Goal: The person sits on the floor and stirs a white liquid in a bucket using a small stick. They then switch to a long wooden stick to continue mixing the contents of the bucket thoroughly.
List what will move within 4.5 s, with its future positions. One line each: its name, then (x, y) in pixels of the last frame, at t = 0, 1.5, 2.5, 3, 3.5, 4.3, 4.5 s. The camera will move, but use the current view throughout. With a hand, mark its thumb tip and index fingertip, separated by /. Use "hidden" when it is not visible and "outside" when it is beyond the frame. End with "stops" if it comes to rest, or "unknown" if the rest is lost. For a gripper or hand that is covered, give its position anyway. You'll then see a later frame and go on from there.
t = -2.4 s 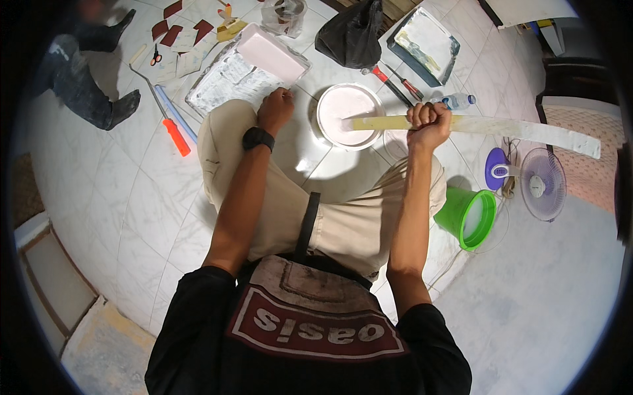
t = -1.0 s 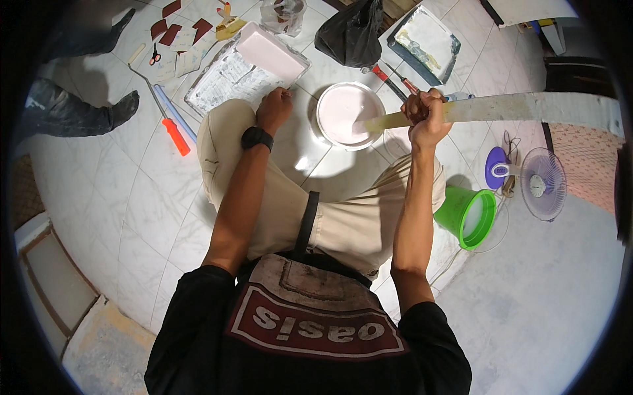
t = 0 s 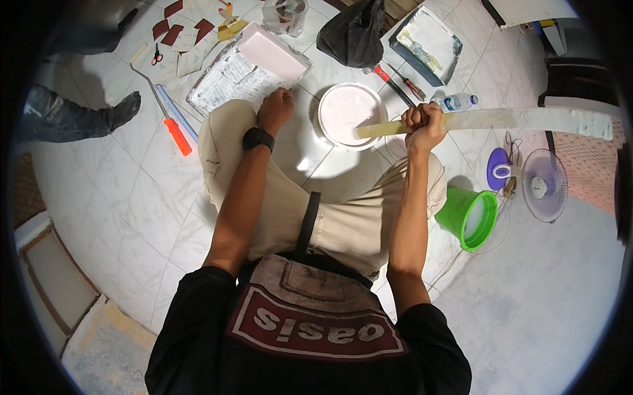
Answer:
long flat wooden stirring stick: (461, 120) (447, 104) (464, 125) (455, 104) (457, 140) (431, 95) (392, 53)
left hand: (287, 94)/(289, 96) (288, 94)/(289, 96) (288, 93)/(288, 95) (288, 93)/(288, 95) (288, 95)/(289, 96) (310, 82)/(312, 83) (431, 99)/(413, 41)
right hand: (428, 105)/(429, 121) (403, 92)/(406, 105) (438, 99)/(435, 114) (423, 95)/(424, 107) (443, 115)/(435, 127) (380, 98)/(383, 108) (350, 72)/(351, 74)

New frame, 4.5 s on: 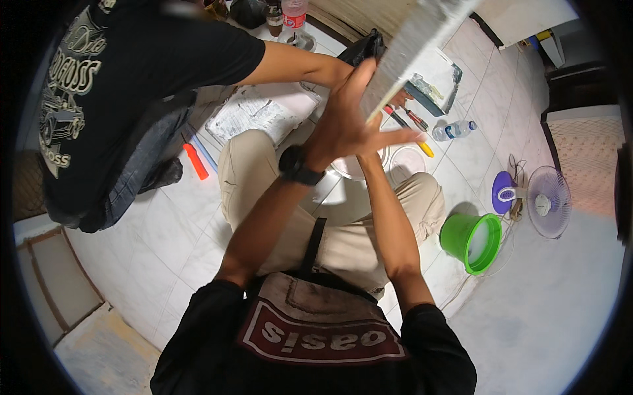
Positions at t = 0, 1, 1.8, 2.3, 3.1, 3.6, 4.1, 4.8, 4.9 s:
long flat wooden stirring stick: (384, 87) (390, 47) (385, 52) (455, 109) (411, 60) (390, 59) (400, 59) (407, 68) (393, 61)
left hand: (410, 123)/(393, 75) (414, 70)/(395, 73) (411, 80)/(400, 89) (462, 128)/(450, 127) (434, 87)/(418, 94) (413, 80)/(402, 89) (425, 81)/(409, 89) (426, 88)/(410, 98) (422, 83)/(402, 91)
right hand: (349, 107)/(350, 108) (346, 97)/(346, 99) (344, 109)/(345, 113) (376, 110)/(390, 95) (370, 102)/(370, 94) (346, 104)/(346, 103) (366, 97)/(365, 98) stops

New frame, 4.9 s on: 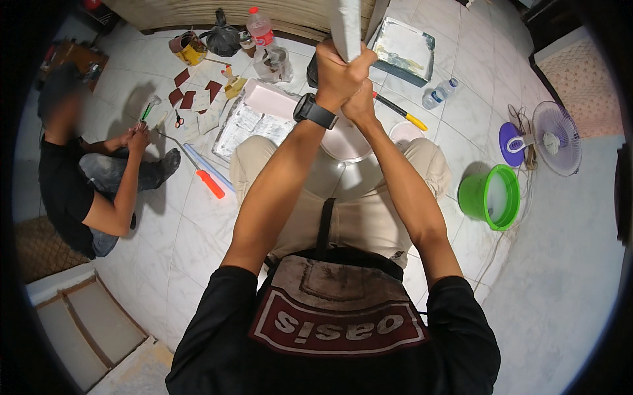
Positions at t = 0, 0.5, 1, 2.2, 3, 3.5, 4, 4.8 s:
long flat wooden stirring stick: (347, 43) (361, 40) (350, 46) (359, 38) (355, 38) (363, 42) (384, 38) (377, 42)
left hand: (372, 52)/(355, 65) (378, 51)/(371, 65) (376, 56)/(363, 66) (375, 51)/(367, 61) (375, 50)/(368, 60) (381, 51)/(377, 63) (398, 51)/(392, 63) (386, 51)/(378, 60)
right hand: (334, 85)/(338, 85) (333, 90)/(334, 89) (338, 84)/(340, 84) (330, 87)/(331, 88) (331, 85)/(334, 87) (340, 88)/(340, 90) (349, 83)/(351, 82) (334, 82)/(337, 75)

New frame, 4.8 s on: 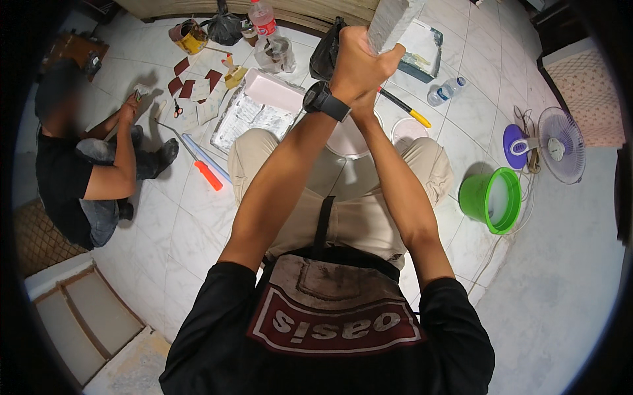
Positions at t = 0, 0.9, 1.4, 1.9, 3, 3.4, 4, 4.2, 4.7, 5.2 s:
long flat wooden stirring stick: (387, 36) (393, 42) (349, 23) (376, 40) (371, 39) (389, 35) (395, 34) (393, 35) (400, 42) (382, 32)
left hand: (397, 46)/(387, 56) (401, 57)/(391, 64) (372, 33)/(362, 44) (397, 54)/(383, 62) (391, 52)/(377, 63) (401, 49)/(394, 56) (405, 46)/(389, 56) (405, 52)/(389, 63) (410, 55)/(398, 63) (395, 46)/(388, 56)
right hand: (339, 75)/(342, 68) (341, 79)/(349, 67) (332, 75)/(332, 79) (347, 79)/(350, 76) (342, 83)/(344, 85) (352, 71)/(354, 69) (348, 71)/(352, 72) (350, 78)/(354, 77) (351, 75)/(357, 71) (337, 78)/(346, 74)

